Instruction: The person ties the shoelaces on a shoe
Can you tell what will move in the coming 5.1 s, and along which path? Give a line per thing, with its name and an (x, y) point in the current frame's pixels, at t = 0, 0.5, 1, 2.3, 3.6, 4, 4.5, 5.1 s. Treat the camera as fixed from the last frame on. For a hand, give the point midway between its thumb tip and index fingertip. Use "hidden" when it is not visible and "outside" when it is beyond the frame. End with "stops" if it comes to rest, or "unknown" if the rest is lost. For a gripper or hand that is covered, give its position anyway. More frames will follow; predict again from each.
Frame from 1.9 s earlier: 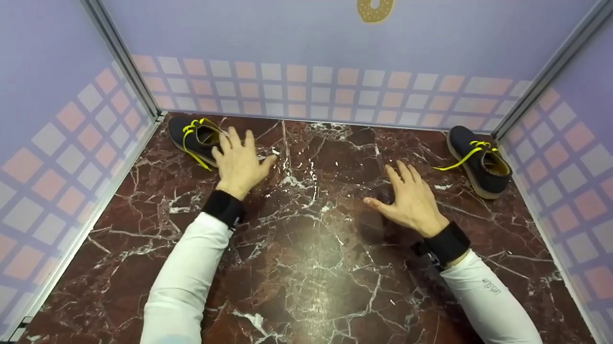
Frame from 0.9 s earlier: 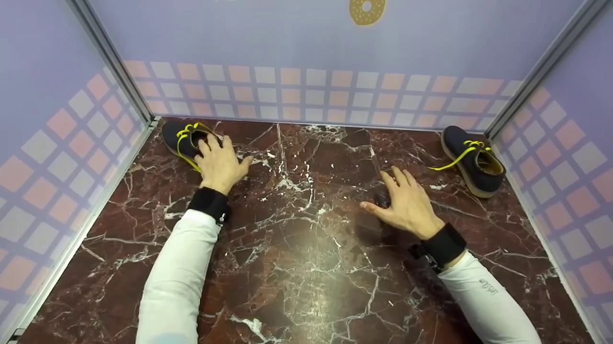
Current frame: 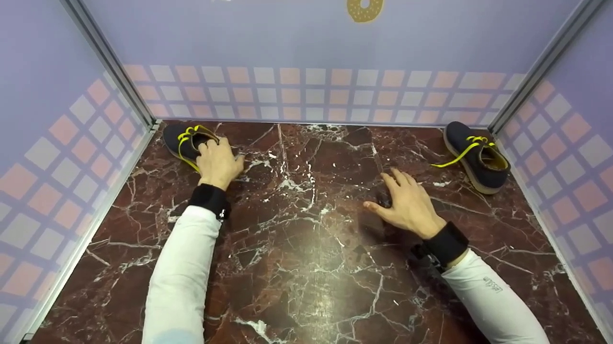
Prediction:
dark shoe with yellow laces: (193, 146) (193, 146) (194, 146) (211, 154) (235, 158) (246, 161) (260, 164) (274, 167)
left hand: (228, 146) (220, 144) (216, 147) (233, 154) (257, 161) (268, 164) (281, 169) (295, 176)
right hand: (371, 185) (372, 185) (370, 186) (366, 191) (363, 188) (361, 187) (353, 189) (350, 189)

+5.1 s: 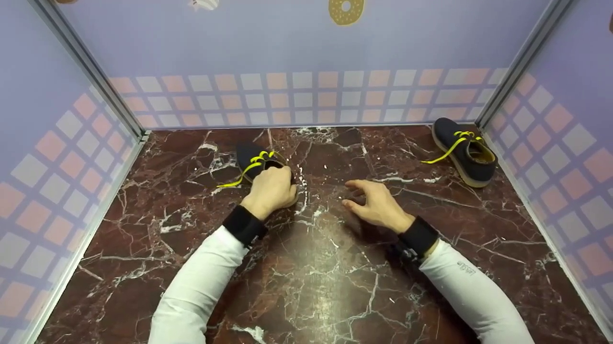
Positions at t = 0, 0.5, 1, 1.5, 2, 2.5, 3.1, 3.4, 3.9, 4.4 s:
dark shoe with yellow laces: (264, 172) (281, 177) (297, 180) (309, 184) (316, 188) (322, 193) (325, 197) stops
left hand: (286, 180) (302, 188) (313, 195) (323, 203) (330, 207) (334, 216) (333, 224) (320, 192) (312, 185) (314, 186)

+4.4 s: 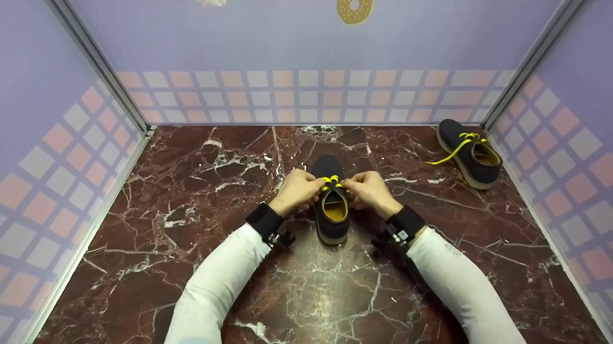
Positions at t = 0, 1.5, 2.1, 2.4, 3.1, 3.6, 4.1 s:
left hand: (318, 185) (321, 152) (323, 147) (329, 153) (334, 156) (340, 159) (342, 159)
right hand: (341, 183) (343, 151) (342, 148) (339, 151) stops

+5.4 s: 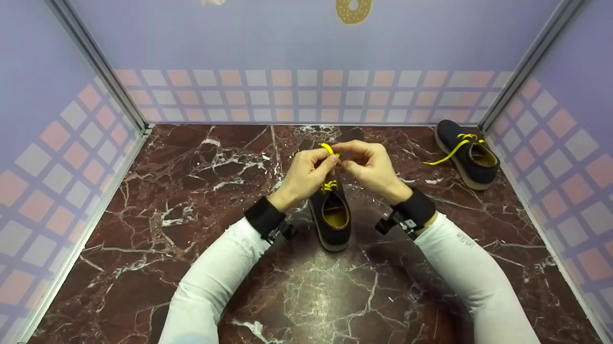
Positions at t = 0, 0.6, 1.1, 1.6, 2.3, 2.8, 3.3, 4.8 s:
left hand: (333, 159) (327, 156) (328, 155) (330, 157) (332, 159) (330, 159) (327, 153) (321, 154)
right hand: (336, 153) (335, 160) (331, 172) (327, 174) (324, 159) (328, 162) (333, 145) (353, 139)

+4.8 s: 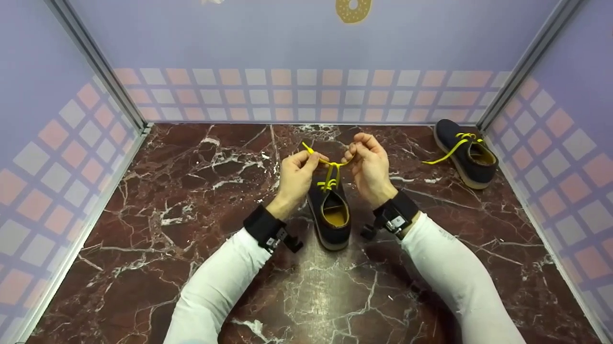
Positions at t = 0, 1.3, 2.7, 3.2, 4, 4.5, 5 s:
left hand: (321, 153) (301, 153) (271, 169) (279, 154) (315, 194) stops
right hand: (352, 138) (353, 140) (372, 159) (365, 159) (340, 188) stops

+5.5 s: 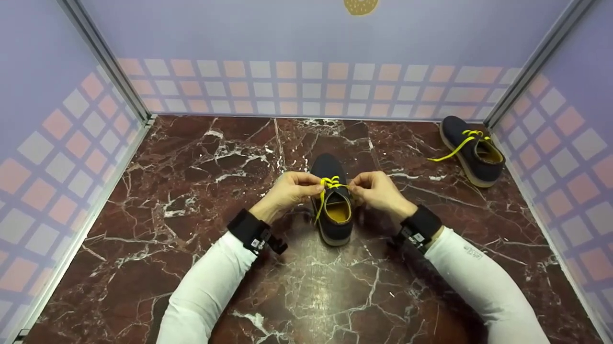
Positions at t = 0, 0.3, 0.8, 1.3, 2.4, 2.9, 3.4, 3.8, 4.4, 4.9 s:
left hand: (321, 184) (323, 176) (327, 174) (327, 172) (327, 172) (330, 173) (329, 175) (330, 172) (327, 172) (318, 170)
right hand: (346, 186) (347, 186) (348, 188) (350, 186) (344, 158) (317, 154) (303, 161) (315, 159) (330, 171) (331, 171)

